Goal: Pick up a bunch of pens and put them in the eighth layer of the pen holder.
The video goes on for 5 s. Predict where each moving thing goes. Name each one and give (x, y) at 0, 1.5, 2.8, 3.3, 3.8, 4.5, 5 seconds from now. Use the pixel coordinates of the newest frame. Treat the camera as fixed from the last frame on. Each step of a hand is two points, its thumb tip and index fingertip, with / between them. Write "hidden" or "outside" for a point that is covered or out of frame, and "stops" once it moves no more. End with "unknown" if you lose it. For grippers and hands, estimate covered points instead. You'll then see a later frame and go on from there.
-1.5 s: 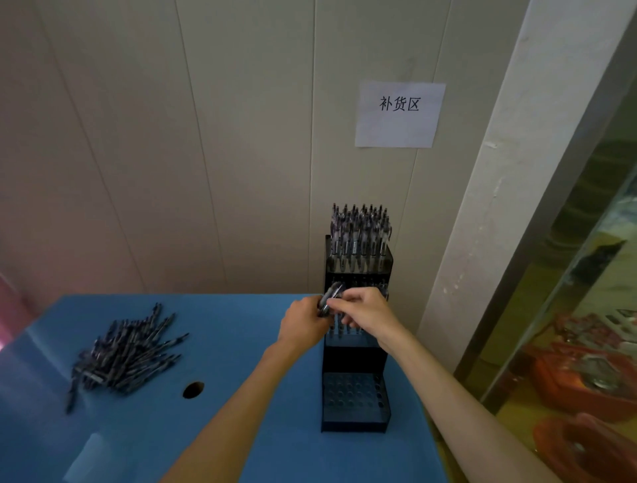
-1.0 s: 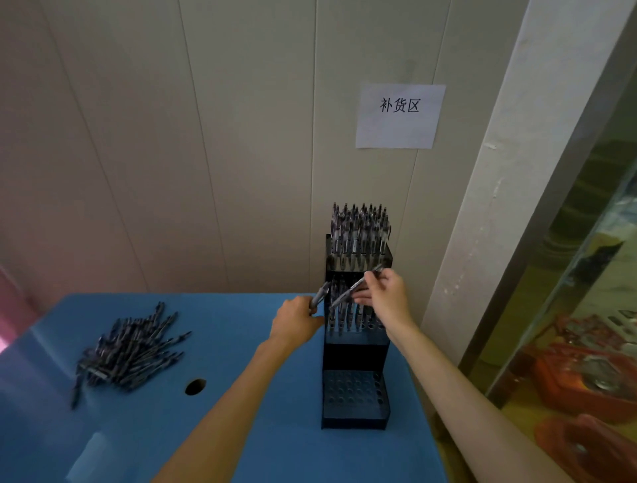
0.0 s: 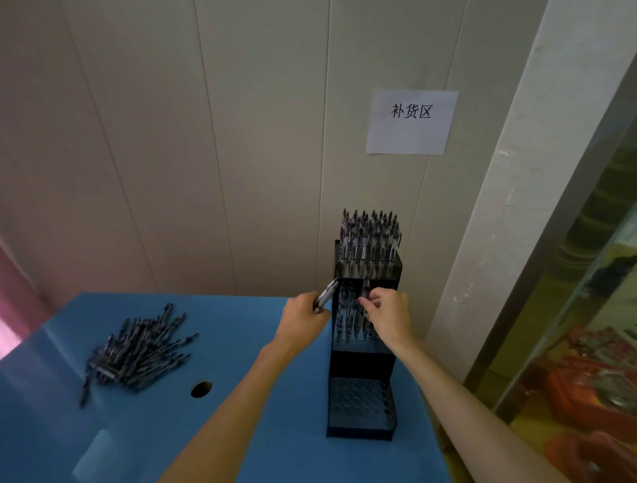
small bunch of black pens: (324, 297) (335, 308) (325, 299) (325, 299) (329, 301) (348, 306) (366, 296)
black gel pen: hidden (342, 302) (378, 300) (369, 314) (371, 318) hidden hidden
left hand: (321, 313)/(311, 313) (337, 322)/(332, 322) (321, 316)/(311, 315) (321, 315)/(311, 314) (324, 319)/(316, 318) (342, 322)/(334, 323) (353, 325)/(348, 325)
right hand: (359, 299)/(369, 312) (344, 313)/(340, 304) (369, 310)/(373, 313) (364, 319)/(373, 332) (368, 319)/(375, 331) (362, 311)/(361, 320) (367, 296)/(364, 298)

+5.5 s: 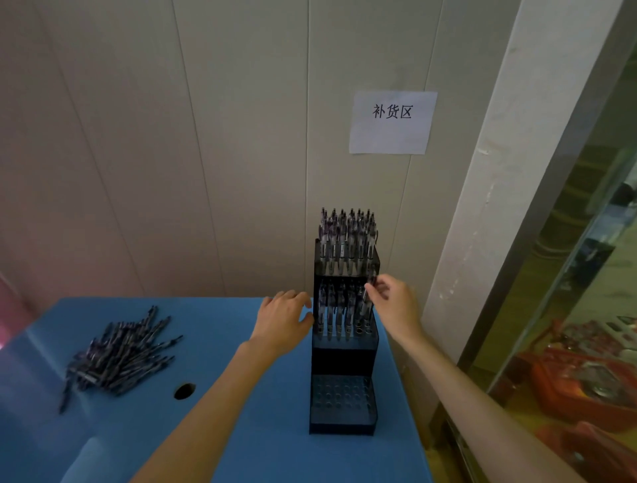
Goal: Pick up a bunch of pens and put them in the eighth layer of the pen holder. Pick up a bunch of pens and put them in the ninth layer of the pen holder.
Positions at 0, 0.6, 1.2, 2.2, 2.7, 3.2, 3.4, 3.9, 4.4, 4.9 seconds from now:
small bunch of black pens: (369, 293) (363, 306) (362, 313) hidden hidden hidden hidden hidden hidden hidden
bunch of black pens: hidden hidden hidden hidden hidden hidden hidden (62, 383) (45, 358) (61, 369)
left hand: (310, 306)/(309, 300) (307, 311)/(308, 306) (307, 319)/(308, 314) (177, 369)/(177, 345) outside/(6, 394) outside/(9, 384) (15, 395)/(23, 386) (69, 377)/(53, 388) (46, 368)/(34, 375) (87, 365)/(50, 384)
right hand: (367, 285)/(366, 290) (361, 298)/(367, 311) (358, 313)/(366, 327) (216, 361)/(218, 344) (76, 397)/(87, 376) (73, 388)/(84, 372) (80, 377)/(90, 364) (104, 370)/(108, 362) (111, 373)/(117, 365) (123, 378)/(126, 372)

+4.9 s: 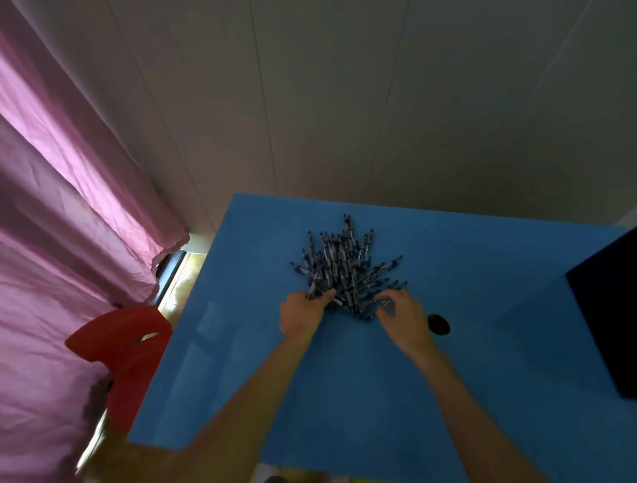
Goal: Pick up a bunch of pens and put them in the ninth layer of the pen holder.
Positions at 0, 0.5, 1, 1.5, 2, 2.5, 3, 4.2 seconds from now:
bunch of black pens: (313, 291) (308, 283) (302, 270) (318, 278) (309, 286) (288, 305) (271, 302) (262, 273)
left hand: (335, 288)/(310, 308) (323, 280)/(309, 300) (309, 272)/(310, 275) (319, 286)/(328, 281) (297, 293)/(313, 282) (286, 309)/(280, 308) (270, 304)/(262, 310) (280, 281)/(263, 293)
right hand: (378, 307)/(375, 298) (383, 311)/(380, 303) (388, 310)/(384, 301) (383, 305)/(378, 297) (388, 306)/(383, 298) (379, 307)/(375, 301) (379, 305)/(376, 299) (379, 292)/(375, 286)

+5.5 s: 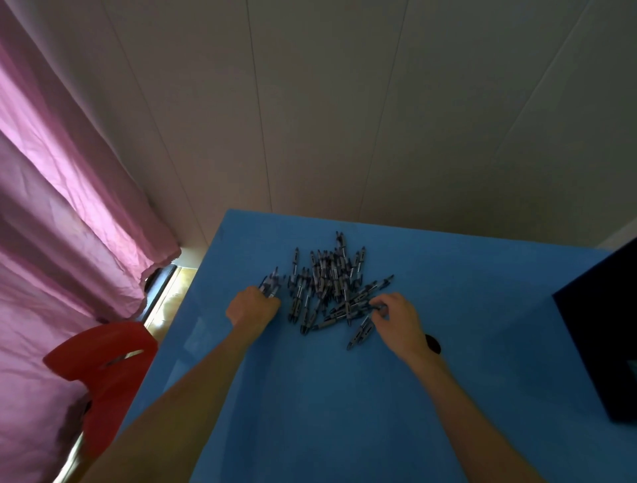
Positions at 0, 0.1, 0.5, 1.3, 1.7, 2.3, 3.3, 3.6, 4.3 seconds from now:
bunch of black pens: (268, 287) (261, 284) (247, 263) (252, 280) (248, 280) (253, 273) (434, 312) (597, 372) outside
left hand: (273, 303)/(262, 309) (265, 298)/(259, 306) (258, 259)/(258, 264) (264, 277)/(255, 296) (256, 272)/(254, 297) (269, 273)/(261, 289) (435, 333)/(407, 336) (583, 398)/(560, 401) outside
right hand: (375, 311)/(370, 304) (373, 310)/(369, 304) (342, 272)/(338, 262) (339, 296)/(335, 286) (339, 302)/(335, 291) (338, 300)/(332, 291) (518, 368)/(508, 359) outside outside

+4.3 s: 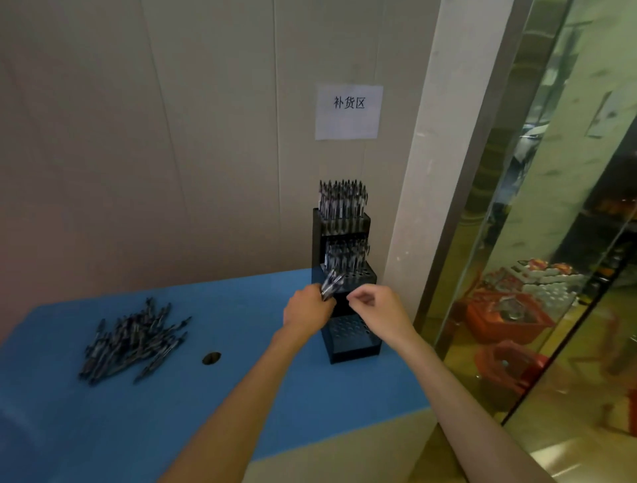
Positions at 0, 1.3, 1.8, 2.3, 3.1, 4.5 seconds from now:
bunch of black pens: (330, 285) (333, 252) (328, 251) (325, 255) (328, 260) (312, 259)
black gel pen: hidden (378, 235) (373, 243) (368, 255) hidden hidden
left hand: (330, 300)/(324, 305) (344, 256)/(337, 268) (332, 264)/(329, 268) (327, 269)/(324, 270) (333, 269)/(331, 272) (314, 276)/(311, 275)
right hand: (349, 300)/(345, 300) (381, 226)/(380, 229) (372, 240)/(375, 240) (363, 257)/(369, 260) (331, 257)/(336, 265) (326, 262)/(338, 269)

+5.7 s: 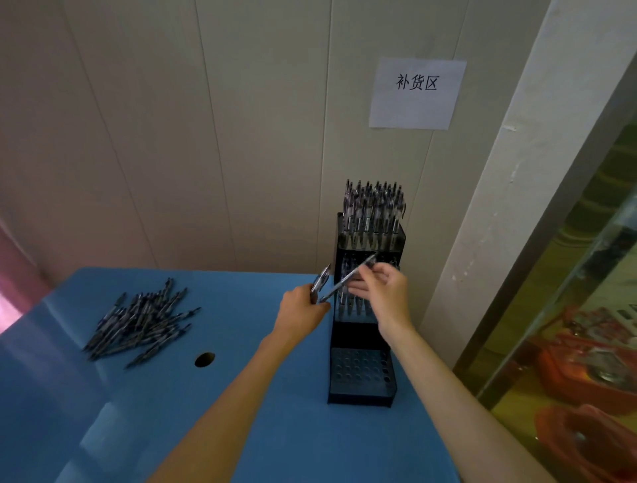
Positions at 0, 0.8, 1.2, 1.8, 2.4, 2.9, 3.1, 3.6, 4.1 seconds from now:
bunch of black pens: (320, 284) (314, 282) (318, 282) (326, 285) (327, 283) (327, 278) (325, 278) (327, 277) (338, 279)
black gel pen: (348, 278) (359, 274) (356, 289) hidden hidden hidden hidden hidden hidden
left hand: (323, 305)/(311, 306) (313, 300)/(302, 300) (316, 299)/(306, 299) (324, 302)/(316, 303) (327, 301)/(317, 301) (324, 297)/(315, 296) (322, 297)/(313, 296) (323, 296)/(316, 295) (333, 296)/(326, 295)
right hand: (361, 267)/(358, 270) (359, 270)/(362, 273) (353, 288)/(357, 294) (353, 293)/(352, 302) (371, 267)/(374, 269) (370, 272)/(371, 266) (368, 273)/(369, 272) (366, 280)/(368, 284) (365, 293)/(368, 303)

